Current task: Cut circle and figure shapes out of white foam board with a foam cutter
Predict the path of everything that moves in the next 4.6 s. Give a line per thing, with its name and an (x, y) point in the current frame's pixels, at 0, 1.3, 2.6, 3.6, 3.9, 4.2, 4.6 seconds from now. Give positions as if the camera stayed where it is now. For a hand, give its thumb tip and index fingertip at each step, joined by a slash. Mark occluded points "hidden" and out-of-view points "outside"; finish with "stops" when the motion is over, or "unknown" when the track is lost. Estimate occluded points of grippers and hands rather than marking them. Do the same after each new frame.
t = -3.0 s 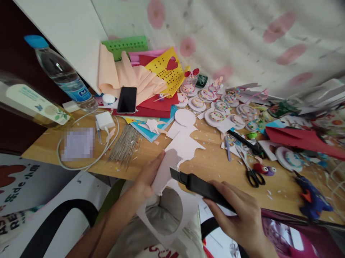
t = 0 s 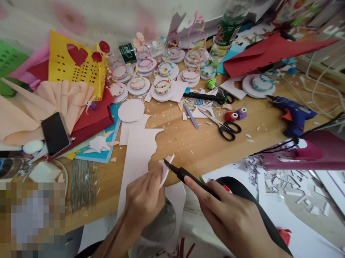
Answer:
rough-cut white foam disc: (165, 171) (160, 168) (121, 236) (124, 228) (129, 191) (138, 184) (138, 187)
black utility knife: (191, 180) (189, 176) (155, 174) (187, 131) (189, 134) (151, 194) (188, 174)
left hand: (158, 176)/(165, 167) (157, 172)/(161, 164) (125, 206)/(132, 208) (113, 207)/(127, 201) (116, 190)/(131, 179) (131, 189)/(143, 178) (131, 195)/(142, 186)
right hand: (204, 200)/(188, 179) (206, 197)/(187, 173) (136, 207)/(154, 188) (180, 152)/(190, 146) (185, 150)/(192, 141) (171, 209)/(152, 189) (194, 187)/(185, 164)

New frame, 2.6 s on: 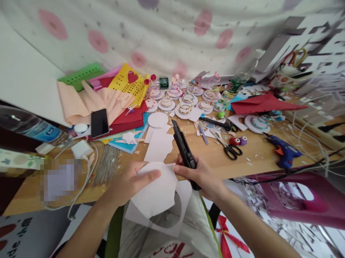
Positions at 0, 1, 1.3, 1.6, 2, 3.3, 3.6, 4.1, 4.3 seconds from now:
rough-cut white foam disc: (155, 188) (154, 189) (157, 167) (164, 165) (164, 167) (133, 168) (126, 170) (120, 161) (121, 161)
smooth white foam disc: (158, 120) (158, 120) (158, 120) (158, 120) (158, 120) (157, 122) (152, 132) (139, 164) (140, 168)
black utility knife: (185, 153) (204, 138) (204, 142) (175, 172) (202, 165) (163, 110) (161, 117) (156, 137) (158, 139)
left hand: (161, 170)/(159, 179) (153, 169)/(154, 175) (153, 162)/(157, 162) (162, 164)/(166, 164) (160, 169)/(165, 169) (120, 170)/(120, 160) (113, 169)/(118, 160) (129, 165)/(131, 151) (129, 171)/(131, 153)
right hand: (173, 167)/(180, 165) (196, 152)/(203, 151) (199, 152)/(204, 149) (187, 185)/(178, 166) (205, 176)/(201, 157) (161, 118)/(165, 116) unknown

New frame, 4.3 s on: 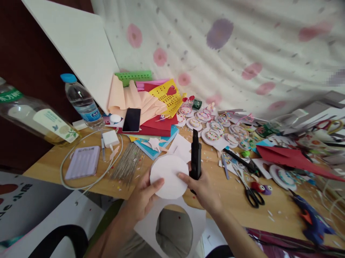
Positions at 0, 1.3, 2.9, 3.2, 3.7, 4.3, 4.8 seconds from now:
rough-cut white foam disc: (155, 163) (171, 185) (169, 178) (170, 178) (174, 179) (176, 172) (175, 175)
black utility knife: (196, 156) (218, 166) (204, 163) (196, 167) (203, 169) (199, 174) (204, 169)
left hand: (165, 178)/(164, 160) (163, 188)/(164, 172) (163, 173)/(163, 166) (167, 170)/(164, 164) (161, 171)/(166, 165) (162, 179)/(170, 166) (164, 180)/(169, 171)
right hand: (179, 173)/(187, 171) (189, 183)/(195, 178) (188, 169)/(188, 169) (187, 173)/(185, 173) (190, 177)/(192, 176) (190, 172)/(193, 172) (192, 171)/(192, 171)

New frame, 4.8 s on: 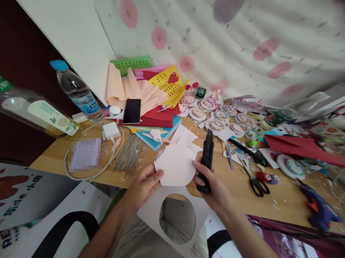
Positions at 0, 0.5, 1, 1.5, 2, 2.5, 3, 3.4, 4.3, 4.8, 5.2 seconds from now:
rough-cut white foam disc: (176, 166) (175, 158) (190, 182) (181, 154) (177, 157) (179, 160) (188, 187) (198, 196) (192, 190) (188, 195) (190, 203)
smooth white foam disc: hidden hidden hidden (184, 175) (181, 180) (182, 182) (176, 181) (190, 188) (185, 186) (180, 189) (179, 195)
black utility knife: (206, 159) (201, 161) (208, 165) (218, 163) (222, 165) (223, 166) (228, 189) (233, 208) (226, 196) (227, 205) (229, 181)
left hand: (165, 171)/(170, 162) (167, 174)/(173, 154) (177, 180)/(196, 167) (167, 174)/(172, 158) (169, 178)/(167, 161) (172, 182)/(175, 167) (176, 178)/(179, 179) (191, 184)/(194, 189) (186, 185)/(184, 196) (179, 185)/(181, 190) (178, 189)/(177, 198)
right hand: (194, 162)/(194, 161) (189, 162)/(190, 164) (203, 165)/(197, 168) (203, 170)/(203, 168) (203, 179)/(203, 172) (202, 179)/(202, 176) (229, 199)/(221, 188) (235, 218)/(234, 202) (226, 203)/(227, 192) (231, 217)/(231, 202) (227, 185)/(226, 184)

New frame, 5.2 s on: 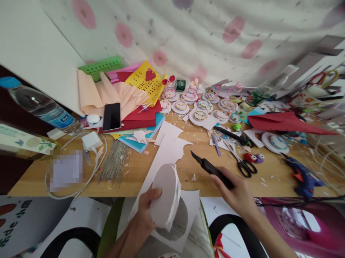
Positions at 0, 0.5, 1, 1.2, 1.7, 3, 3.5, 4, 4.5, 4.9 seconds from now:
rough-cut white foam disc: (174, 201) (169, 174) (170, 176) (171, 177) (170, 178) (165, 181) (164, 182) (166, 183) (176, 192) (172, 180)
smooth white foam disc: (163, 195) (163, 173) (164, 176) (164, 178) (163, 178) (159, 181) (159, 180) (158, 179) (162, 190) (159, 183)
black utility knife: (212, 170) (195, 192) (196, 194) (197, 192) (194, 195) (192, 193) (191, 183) (198, 179) (207, 161) (196, 193)
left hand: (160, 189)/(162, 198) (161, 175)/(165, 169) (161, 177)/(165, 172) (162, 177)/(163, 173) (161, 178)/(164, 175) (163, 179)/(163, 175) (164, 179)/(161, 177) (157, 180)/(159, 175) (159, 186)/(157, 183) (158, 181)/(156, 178)
right hand: (210, 175)/(211, 173) (199, 198)/(200, 186) (201, 198)/(203, 185) (201, 198)/(202, 183) (199, 204)/(200, 188) (194, 201)/(195, 186) (191, 193)/(193, 181) (199, 187)/(199, 176) (206, 171)/(209, 166) (199, 203)/(199, 187)

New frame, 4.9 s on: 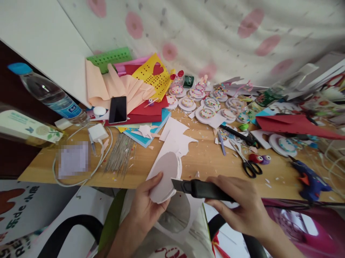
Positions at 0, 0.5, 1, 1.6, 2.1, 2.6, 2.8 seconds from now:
rough-cut white foam disc: (177, 176) (173, 187) (172, 191) (172, 180) (172, 173) (167, 181) (166, 178)
smooth white foam disc: (164, 177) (163, 184) (159, 187) (169, 171) (162, 169) (160, 176) (160, 174)
black utility knife: (203, 189) (202, 190) (202, 159) (195, 154) (194, 157) (201, 181) (198, 176)
left hand: (162, 175)/(161, 173) (164, 179)/(158, 186) (157, 183)/(163, 187) (163, 167)/(164, 157) (159, 163)/(165, 160) (160, 168)/(165, 161) (160, 168)/(164, 162)
right hand: (205, 198)/(206, 183) (205, 204)/(203, 186) (203, 166)/(204, 178) (182, 168)/(186, 166) (197, 168)/(191, 170) (199, 191)/(202, 180) (198, 185)/(203, 177)

